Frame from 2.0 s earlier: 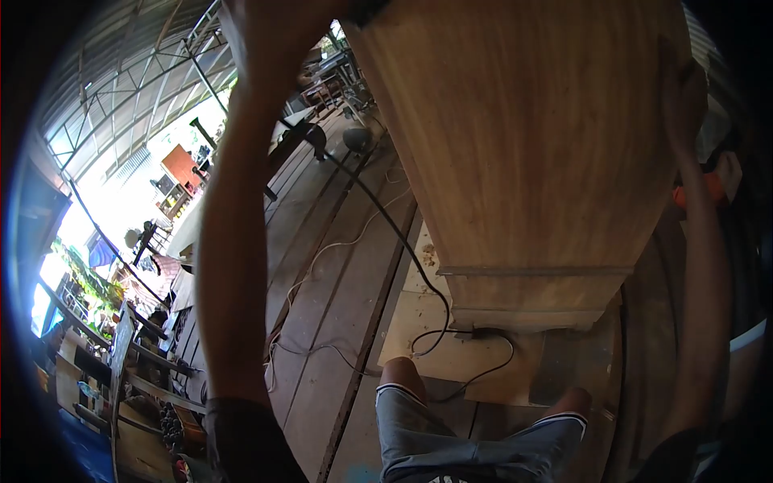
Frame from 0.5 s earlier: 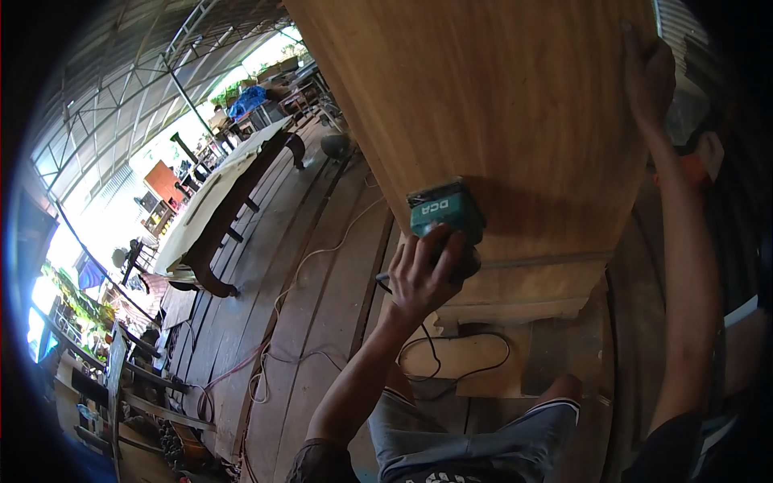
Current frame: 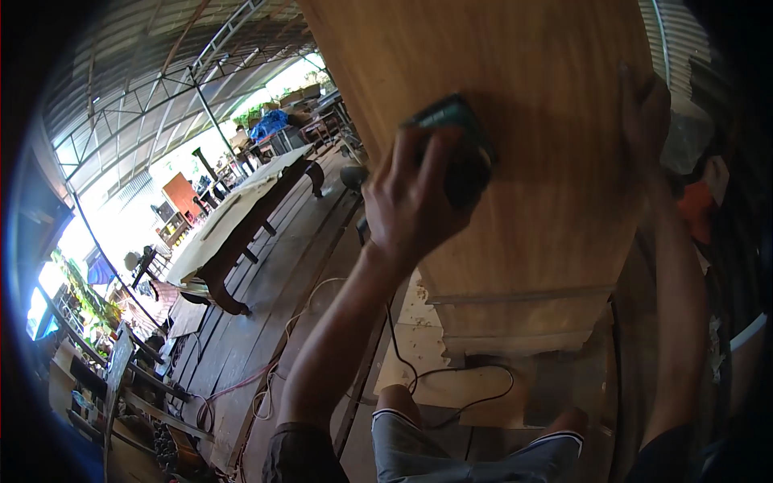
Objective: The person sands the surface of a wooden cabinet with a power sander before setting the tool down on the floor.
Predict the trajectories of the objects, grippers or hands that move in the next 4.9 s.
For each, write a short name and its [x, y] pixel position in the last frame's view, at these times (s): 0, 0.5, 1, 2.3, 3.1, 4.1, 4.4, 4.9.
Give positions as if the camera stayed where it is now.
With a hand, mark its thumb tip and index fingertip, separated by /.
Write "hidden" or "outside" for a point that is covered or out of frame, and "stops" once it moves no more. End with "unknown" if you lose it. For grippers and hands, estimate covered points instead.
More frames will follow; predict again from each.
teal corded palm sander: [457, 151] [360, 18] [382, 141] [339, 28] [355, 48] [457, 251] [465, 140] [431, 40]
left hand: [468, 175]/[458, 135] outside [394, 163]/[365, 118] [344, 30]/outside [371, 58]/[334, 11] [466, 281]/[469, 263] [483, 165]/[466, 126] [438, 23]/outside

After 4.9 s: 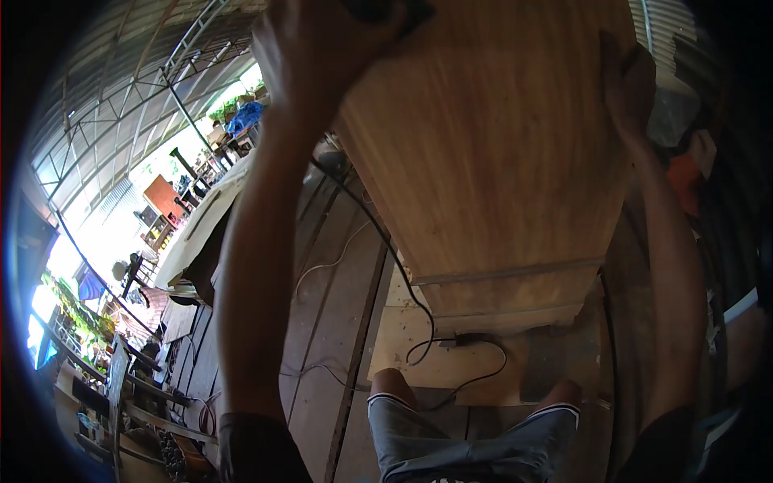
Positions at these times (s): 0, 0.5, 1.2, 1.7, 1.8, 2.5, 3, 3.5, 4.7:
teal corded palm sander: [393, 11] [440, 247] [422, 144] [449, 261] [452, 251] [453, 120] [445, 136] [487, 264] [535, 362]
left hand: outside [452, 271]/[448, 255] [441, 150]/[415, 120] [459, 286]/[457, 269] [462, 279]/[460, 259] [466, 138]/[440, 98] [455, 158]/[438, 121] [486, 326]/[484, 293] [371, 391]/[374, 368]
right hand: [602, 33]/[626, 47] [603, 36]/[630, 52] [609, 32]/[638, 41] [606, 32]/[629, 44] [607, 33]/[629, 45] [601, 38]/[633, 44] [540, 144]/[560, 123] [476, 296]/[503, 266] [536, 366]/[565, 347]

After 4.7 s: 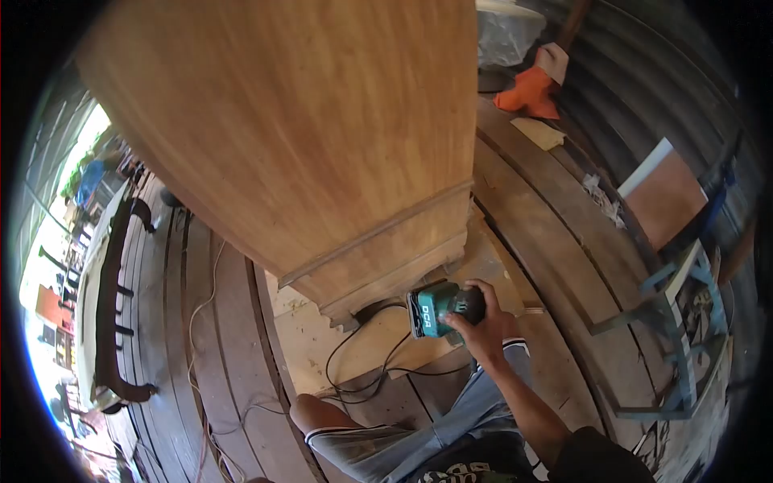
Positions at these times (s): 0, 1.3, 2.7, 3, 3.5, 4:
teal corded palm sander: [443, 309] [480, 97] [453, 214] [473, 204] [446, 215] [512, 191]
left hand: [256, 458]/[240, 430] [140, 84]/[152, 103] [141, 129]/[131, 119] [141, 140]/[132, 129] [145, 129]/[137, 116] [137, 116]/[141, 122]
right hand: [447, 314]/[467, 281] [480, 97]/[520, 83] [459, 209]/[473, 180] [472, 199]/[487, 172] [448, 215]/[464, 185] [511, 190]/[534, 167]

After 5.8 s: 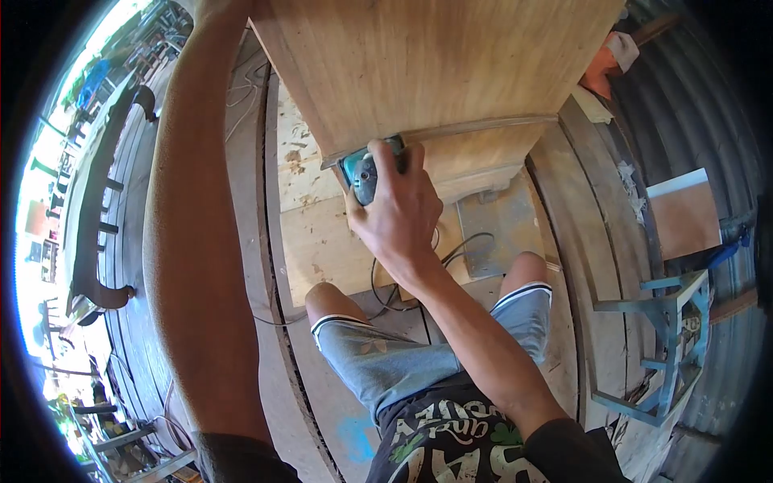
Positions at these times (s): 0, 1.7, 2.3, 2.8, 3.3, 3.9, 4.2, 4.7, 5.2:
teal corded palm sander: [367, 169] hidden hidden [403, 171] [547, 148] [567, 137] stops

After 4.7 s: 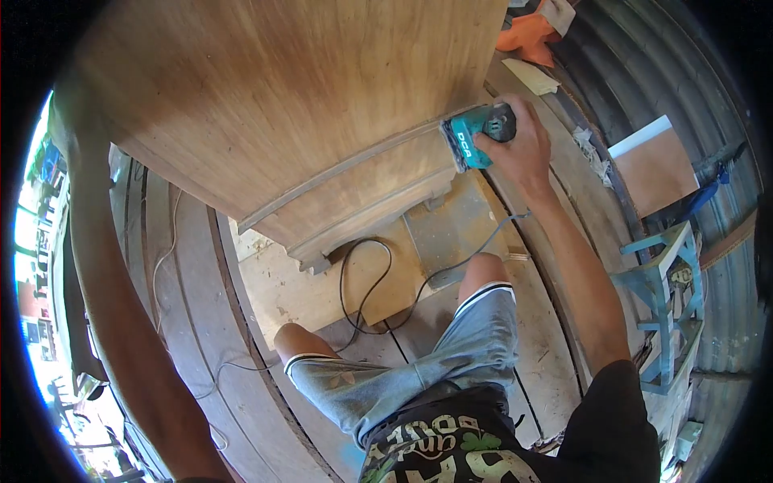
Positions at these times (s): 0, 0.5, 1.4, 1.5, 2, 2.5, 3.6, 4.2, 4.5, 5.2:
teal corded palm sander: [477, 134] [482, 132] [504, 124] [521, 123] [490, 130] [487, 124] [521, 105] [496, 63] [470, 68] outside
right hand: [483, 133]/[499, 102] [488, 125]/[506, 101] [513, 117]/[526, 94] [527, 116]/[544, 95] [498, 126]/[515, 100] [495, 118]/[512, 92] [520, 108]/[548, 90] [496, 69]/[540, 60] [473, 77]/[524, 65] unknown

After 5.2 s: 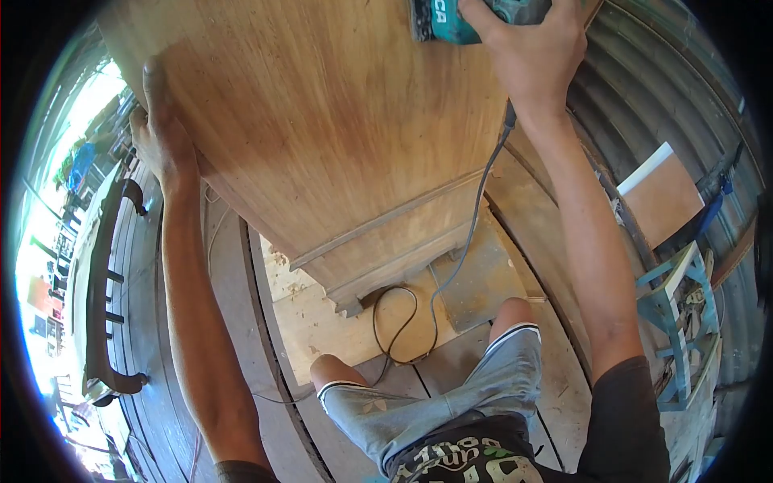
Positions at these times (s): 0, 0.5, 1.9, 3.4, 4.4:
teal corded palm sander: [465, 17] [445, 153] [511, 149] [518, 131] [514, 111]
left hand: [151, 69]/[165, 105] [153, 64]/[157, 99] [148, 66]/[151, 78] [151, 64]/[152, 76] [146, 75]/[160, 92]
right hand: outside [442, 172]/[477, 148] [507, 159]/[537, 144] [514, 143]/[548, 125] [510, 120]/[546, 104]

